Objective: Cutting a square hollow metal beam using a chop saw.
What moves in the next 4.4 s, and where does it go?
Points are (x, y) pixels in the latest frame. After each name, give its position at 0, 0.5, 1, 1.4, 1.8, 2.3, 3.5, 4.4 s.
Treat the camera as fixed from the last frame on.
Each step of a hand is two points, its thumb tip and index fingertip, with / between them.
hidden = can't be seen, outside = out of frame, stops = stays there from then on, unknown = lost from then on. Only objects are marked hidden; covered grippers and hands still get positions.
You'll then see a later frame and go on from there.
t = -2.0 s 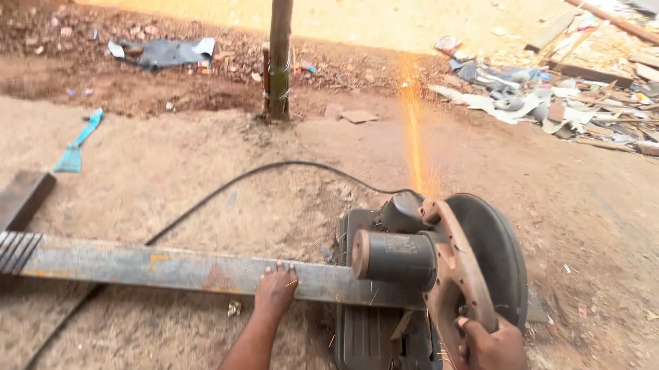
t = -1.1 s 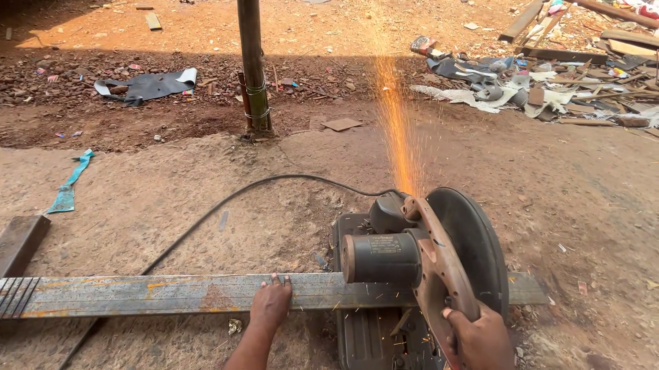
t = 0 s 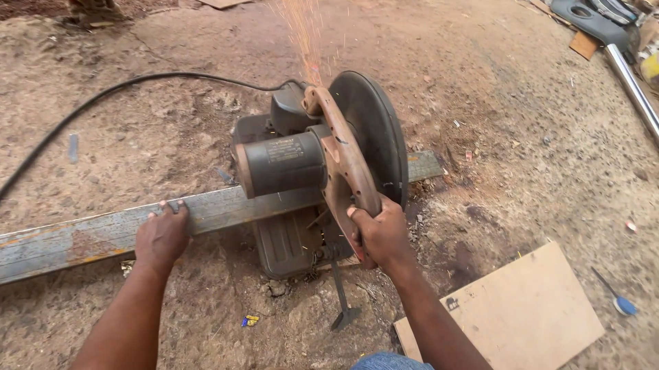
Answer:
chop saw: (321, 168) (322, 167) (315, 168) (315, 163) (299, 175) (299, 173) (303, 156) (298, 165)
hollow metal beam: (201, 213) (205, 208) (204, 210) (149, 230) (152, 225) (150, 228) (144, 230) (160, 227)
left hand: (183, 232)/(182, 207) (193, 235)/(187, 209) (184, 221)/(186, 203) (196, 218)/(197, 193) (211, 234)/(202, 194) (210, 232)/(202, 196) (198, 227)/(204, 192) (200, 227)/(209, 193)
right hand: (351, 210)/(350, 209) (351, 210)/(353, 207) (348, 210)/(354, 202) (349, 171)/(355, 170) (336, 201)/(338, 200) (342, 202)/(344, 200) (346, 149)/(343, 154) (339, 174)/(342, 176)

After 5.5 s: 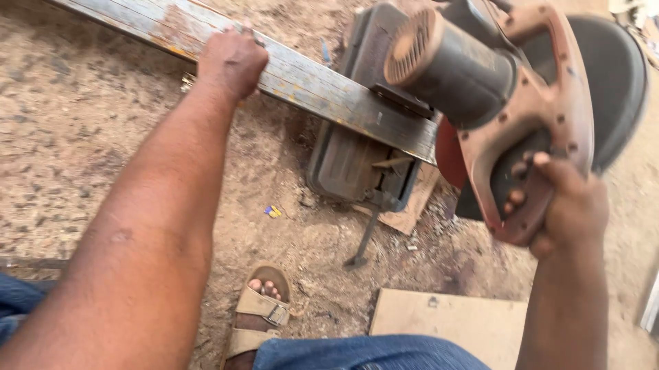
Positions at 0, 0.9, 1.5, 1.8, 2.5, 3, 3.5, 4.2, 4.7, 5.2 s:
chop saw: (489, 108) (473, 118) (500, 106) (505, 109) (500, 109) (502, 110) (501, 108) (557, 85) (485, 92) (481, 97)
hollow metal beam: (278, 72) (275, 87) (275, 69) (275, 68) (275, 67) (280, 65) (280, 60) (303, 63) (211, 21) (208, 21)
left hand: (249, 75)/(238, 64) (246, 73)/(248, 58) (245, 81)/(238, 50) (245, 85)/(236, 59) (246, 83)/(241, 49) (249, 85)/(244, 45) (248, 76)/(238, 42) (281, 62)/(296, 24) (270, 58)/(291, 24) (270, 70)/(284, 31)
right hand: (539, 160)/(530, 158) (478, 191)/(471, 190) (482, 182)/(473, 185) (481, 186)/(473, 184) (477, 189)/(470, 187) (476, 191)/(470, 186) (473, 190)/(469, 185) (641, 114)/(616, 118) (500, 175)/(494, 168) (498, 176)/(494, 166)

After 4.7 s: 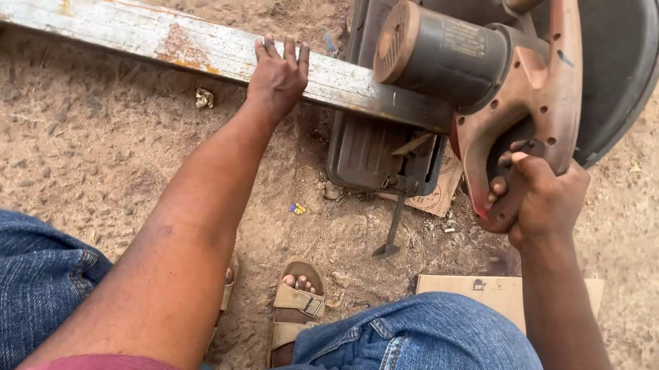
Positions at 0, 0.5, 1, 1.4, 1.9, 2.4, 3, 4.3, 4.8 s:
chop saw: (494, 77) (490, 82) (479, 78) (486, 75) (526, 57) (508, 56) (483, 64) (488, 72) (491, 79)
hollow metal beam: (237, 56) (234, 56) (224, 64) (227, 59) (311, 85) (237, 57) (233, 60) (194, 48) (272, 74)
left hand: (291, 76)/(306, 43) (292, 88)/(301, 50) (280, 88)/(307, 49) (298, 87)/(304, 50) (285, 86)/(304, 52) (289, 75)/(306, 41) (287, 97)/(307, 42) (241, 67)/(242, 69) (239, 74)/(235, 52)
right hand: (520, 156)/(515, 149) (519, 157)/(514, 147) (516, 162)/(513, 155) (518, 162)/(513, 156) (645, 53)/(626, 61) (591, 87)/(571, 92) (538, 134)/(527, 129) (513, 167)/(508, 159) (495, 168)/(492, 165)

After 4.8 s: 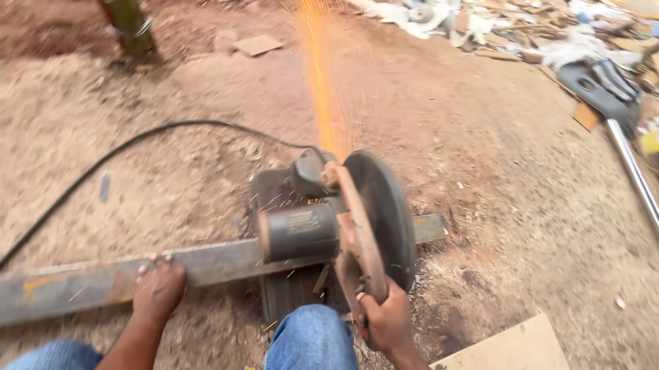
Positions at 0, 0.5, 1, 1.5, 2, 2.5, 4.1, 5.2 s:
chop saw: (335, 234) (339, 216) (343, 216) (342, 215) (341, 213) (343, 215) (321, 231) hidden
hollow metal beam: (201, 265) (197, 258) (190, 257) (188, 256) (187, 253) (190, 253) (137, 258) (262, 240)
left hand: (173, 278)/(166, 263) (170, 273)/(157, 251) (176, 277)/(156, 252) (172, 277)/(156, 249) (174, 277)/(154, 252) (175, 276)/(152, 251) (188, 254)/(198, 227) (117, 278)/(123, 244)
right hand: (363, 291)/(362, 288) (358, 281)/(359, 278) (359, 285)/(361, 277) (357, 288)/(360, 279) (356, 290)/(360, 279) (356, 291)/(360, 280) (357, 268)/(356, 262) unknown

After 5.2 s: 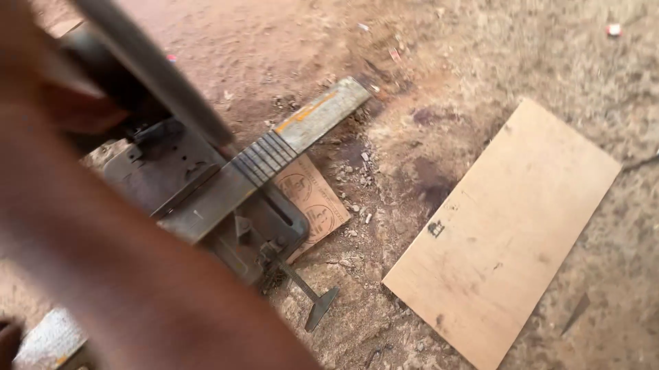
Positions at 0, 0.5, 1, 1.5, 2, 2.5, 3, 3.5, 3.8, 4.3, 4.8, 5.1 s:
chop saw: hidden hidden hidden (81, 170) (95, 183) (123, 202) (176, 152) (127, 187) (100, 181) (133, 170) (124, 169) (120, 168)
hollow metal beam: (201, 211) (162, 239) (107, 280) (116, 270) (124, 268) (143, 257) (143, 272) (105, 289) (70, 318) (75, 312) stops

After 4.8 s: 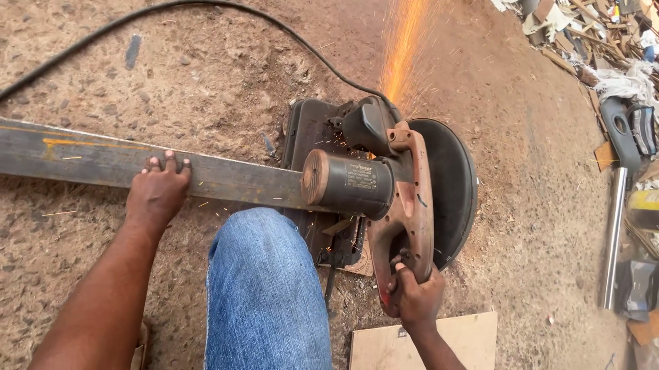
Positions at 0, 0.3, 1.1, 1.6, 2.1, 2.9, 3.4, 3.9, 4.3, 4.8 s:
chop saw: (385, 191) (387, 191) (376, 185) (374, 183) (372, 180) (370, 178) (361, 180) (360, 178) (377, 181) (388, 170)
hollow metal beam: (206, 177) (206, 177) (210, 179) (214, 178) (220, 172) (242, 177) (243, 179) (250, 180) (254, 184) (248, 183)
left hand: (175, 176)/(187, 161) (177, 175)/(187, 159) (179, 179)/(187, 163) (182, 178)/(187, 163) (185, 176)/(183, 173) (210, 179)/(214, 147) (203, 192)/(208, 169) (233, 175)/(213, 155) (234, 155)/(216, 174) (240, 160)/(217, 168)
right hand: (399, 264)/(399, 257) (402, 265)/(402, 256) (398, 261)/(397, 249) (394, 260)/(395, 248) (393, 259)/(393, 246) (404, 247)/(402, 243) (397, 256)/(394, 248) (402, 254)/(398, 239) (417, 255)/(417, 247) (453, 217)/(446, 210)

